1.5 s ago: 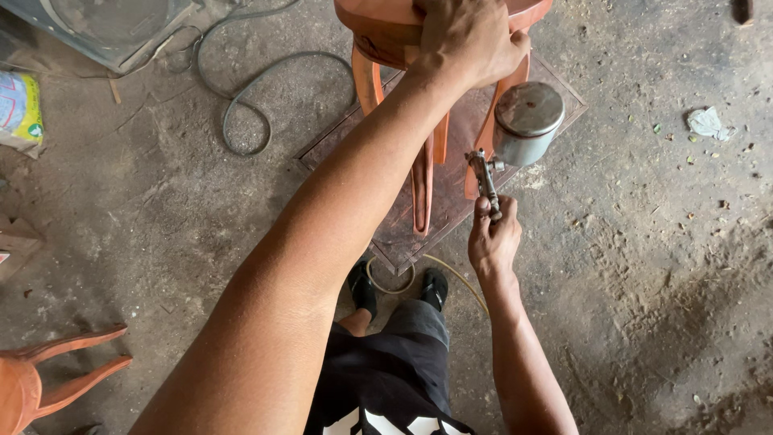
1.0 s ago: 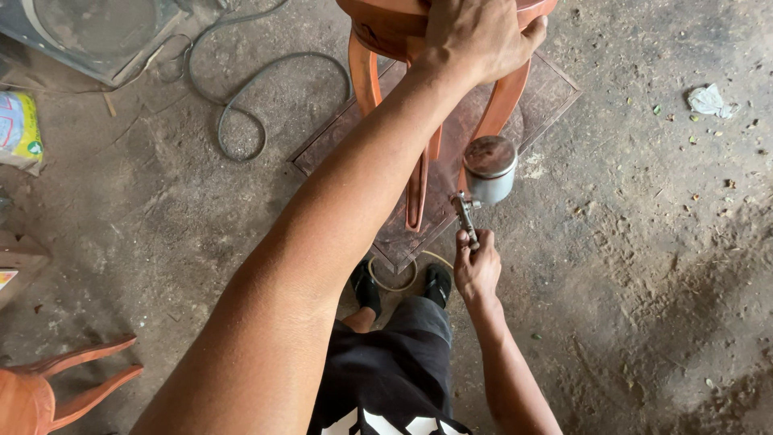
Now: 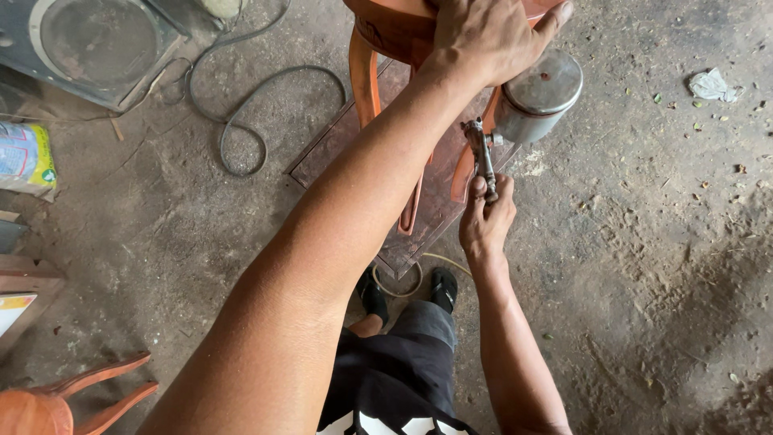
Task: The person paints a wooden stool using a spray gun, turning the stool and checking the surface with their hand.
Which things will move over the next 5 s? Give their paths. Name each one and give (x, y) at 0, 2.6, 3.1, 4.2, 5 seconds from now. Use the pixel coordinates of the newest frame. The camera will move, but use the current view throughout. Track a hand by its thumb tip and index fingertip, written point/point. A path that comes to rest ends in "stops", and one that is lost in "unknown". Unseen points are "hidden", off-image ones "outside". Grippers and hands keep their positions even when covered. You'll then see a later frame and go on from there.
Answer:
round orange wooden stool: (437, 66) hidden (402, 82) (378, 145) (375, 125)
metal spray gun with paint cup: (515, 123) (440, 182) (502, 235) (555, 301) (544, 227)
right hand: (478, 177)/(485, 190) (436, 236)/(446, 232) (473, 278)/(474, 266) (516, 350)/(501, 330) (510, 288)/(511, 275)

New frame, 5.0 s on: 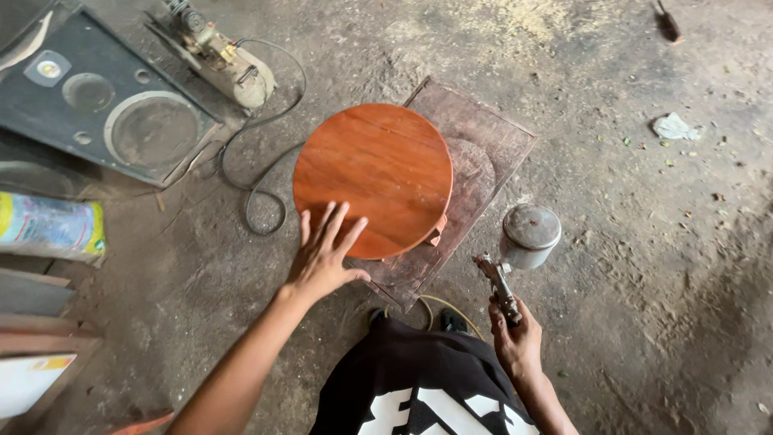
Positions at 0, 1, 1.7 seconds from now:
round orange wooden stool: (373, 182) (411, 119) (411, 120)
metal spray gun with paint cup: (517, 255) (466, 188) (440, 217)
left hand: (362, 269)/(357, 218) (418, 117)/(432, 76) (429, 110)/(432, 71)
right hand: (494, 308)/(496, 298) (446, 228)/(455, 235) (427, 247)/(439, 259)

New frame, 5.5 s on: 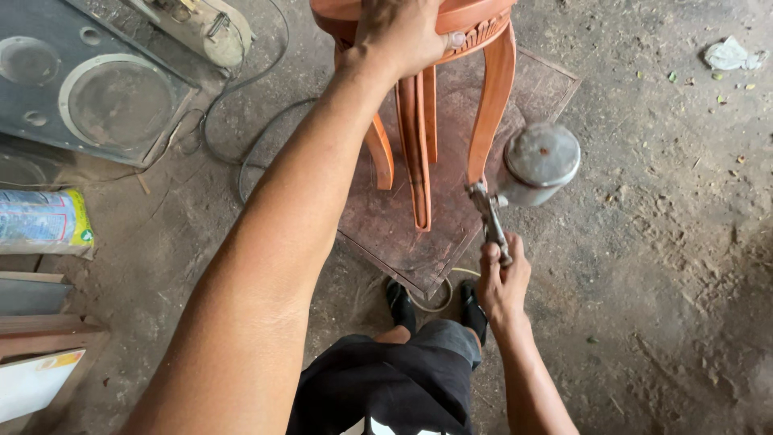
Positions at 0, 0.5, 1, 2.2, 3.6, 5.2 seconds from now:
round orange wooden stool: hidden (443, 64) (438, 62) (432, 61) (425, 59) (436, 62)
metal spray gun with paint cup: (519, 187) (450, 201) (439, 222) (451, 146) (493, 233) (463, 183)
right hand: (490, 243)/(492, 239) (439, 260)/(455, 251) (432, 269)/(449, 268) (432, 220)/(445, 216) (471, 292)/(478, 267) (453, 222)/(465, 231)

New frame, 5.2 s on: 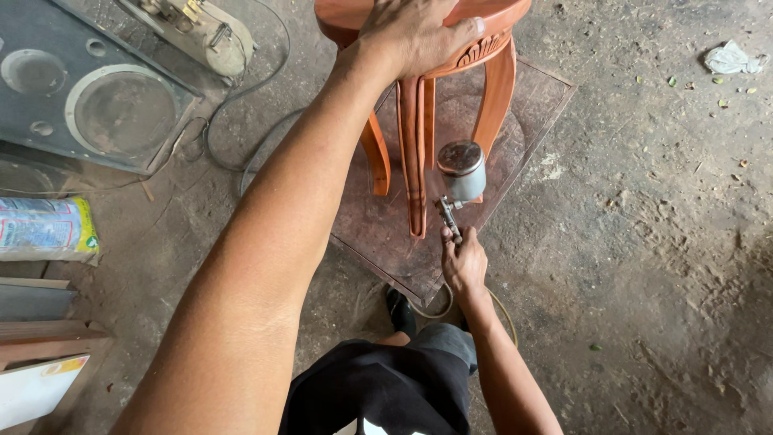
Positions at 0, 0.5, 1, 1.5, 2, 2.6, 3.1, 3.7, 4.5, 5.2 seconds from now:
round orange wooden stool: (425, 70) (426, 66) (425, 68) (399, 100) (411, 148) (418, 148) (392, 171) (420, 120) (401, 73) (358, 62)
metal spray gun with paint cup: (457, 188) (492, 126) (492, 130) (523, 243) (599, 231) (543, 242) (639, 252) (562, 254) (534, 245) (488, 128)
left hand: (481, 31)/outside (480, 17)/outside (477, 15)/outside (424, 163)/(409, 85) (442, 172)/(412, 123) (329, 107)/(321, 133) (335, 246)/(302, 219) (377, 190)/(403, 135) (387, 128)/(372, 73) (349, 109)/(335, 58)
right hand: (446, 228)/(459, 236) (466, 179)/(475, 189) (465, 182)/(474, 194) (506, 297)/(507, 282) (571, 302)/(560, 286) (541, 354)/(528, 309) (600, 328)/(575, 309) (532, 317)/(535, 304) (509, 298)/(518, 284) (482, 189)/(488, 186)

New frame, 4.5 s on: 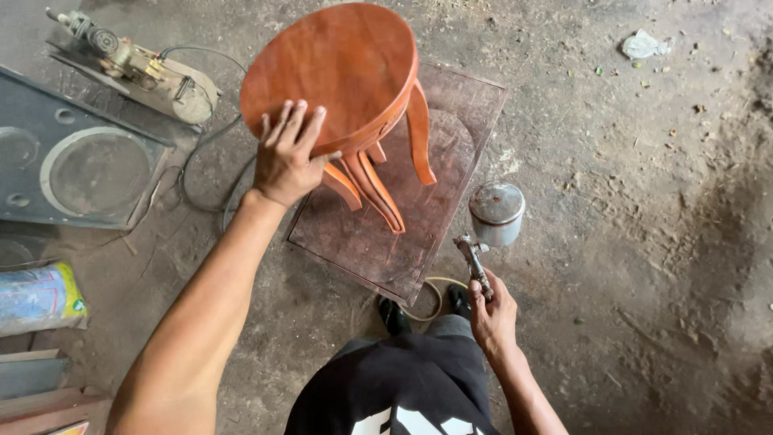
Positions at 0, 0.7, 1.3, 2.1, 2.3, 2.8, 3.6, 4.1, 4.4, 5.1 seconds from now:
round orange wooden stool: (344, 106) (309, 102) (319, 84) (324, 79) (322, 80) (324, 77) (323, 67) stops
metal spray gun with paint cup: (488, 232) (429, 139) (424, 109) (413, 143) (413, 128) (408, 154) (392, 81) (393, 99) (385, 57) (396, 74)
left hand: (341, 152)/(320, 109) (308, 141)/(288, 101) (319, 82)/(293, 46) (314, 71)/(292, 37) (317, 72)/(293, 37) (319, 63)/(299, 33) (315, 48)/(297, 17) (313, 44)/(295, 14) (313, 40)/(294, 17) (321, 45)/(292, 22)
right hand: (475, 281)/(481, 268) (433, 191)/(439, 188) (433, 164)/(437, 162) (423, 182)/(437, 185) (421, 175)/(432, 174) (419, 187)/(434, 188) (398, 133)/(411, 138) (401, 145)/(415, 153) (388, 115)/(399, 124) (397, 124)/(411, 136)

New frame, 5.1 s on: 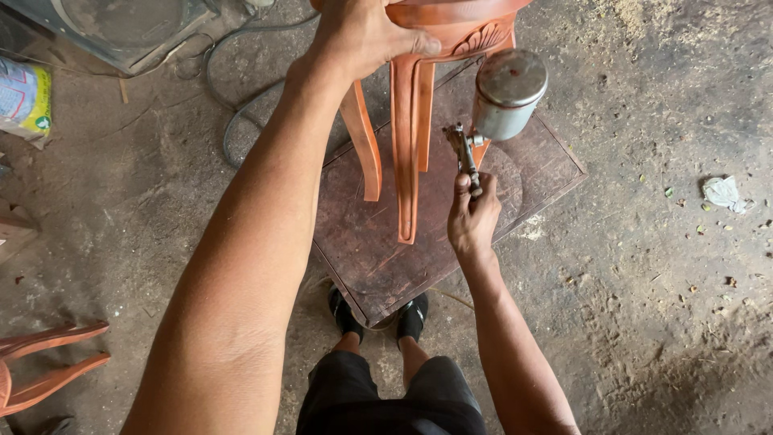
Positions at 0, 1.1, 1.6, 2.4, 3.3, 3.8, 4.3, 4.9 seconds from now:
round orange wooden stool: (420, 63) (433, 80) (434, 88) (386, 204) (391, 198) stops
metal spray gun with paint cup: (494, 118) (493, 156) (460, 193) (519, 288) (558, 388) outside outside (566, 430)
left hand: (436, 46)/outside (456, 46)/(444, 21) (459, 67)/(439, 26) (370, 306)/(390, 258) (372, 329)/(395, 264) (335, 316)/(335, 249) (328, 339)/(273, 251) (307, 331)/(245, 262)
right hand: (463, 175)/(468, 186) (467, 211)/(473, 214) (443, 237)/(457, 244) (505, 339)/(503, 329) (515, 430)/(499, 403) outside outside outside

